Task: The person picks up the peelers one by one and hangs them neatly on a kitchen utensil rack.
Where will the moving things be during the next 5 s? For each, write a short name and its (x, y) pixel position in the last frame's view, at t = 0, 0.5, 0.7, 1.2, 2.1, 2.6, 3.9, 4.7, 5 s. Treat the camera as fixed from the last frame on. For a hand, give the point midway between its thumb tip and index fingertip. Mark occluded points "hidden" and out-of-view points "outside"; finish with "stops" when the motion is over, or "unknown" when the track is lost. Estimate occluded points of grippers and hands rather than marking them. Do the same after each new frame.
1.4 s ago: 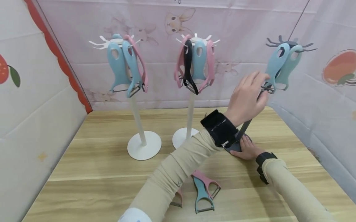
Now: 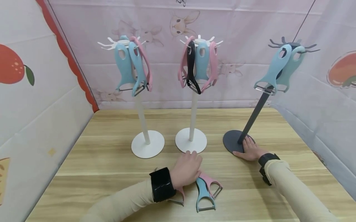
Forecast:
pink peeler: (179, 190) (180, 188) (180, 188) (198, 154) (243, 89) (257, 62) (263, 63) stops
left hand: (196, 167) (184, 178) (181, 177) (196, 152) (239, 93) (253, 65) (227, 140) (223, 148) (225, 148)

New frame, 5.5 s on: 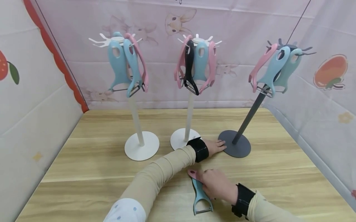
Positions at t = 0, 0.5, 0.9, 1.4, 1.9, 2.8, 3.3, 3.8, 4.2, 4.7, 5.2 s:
pink peeler: (201, 181) (224, 172) (265, 120) (317, 68) (297, 72) (294, 72) stops
light blue peeler: (200, 195) (200, 195) (200, 195) (200, 195) (200, 195) (200, 195) (200, 196) (202, 196) (206, 197) (238, 164) hidden
right hand: (200, 180) (220, 171) (261, 118) (313, 64) (296, 66) (224, 144) (194, 188) (195, 191) (202, 193) (234, 164) unknown

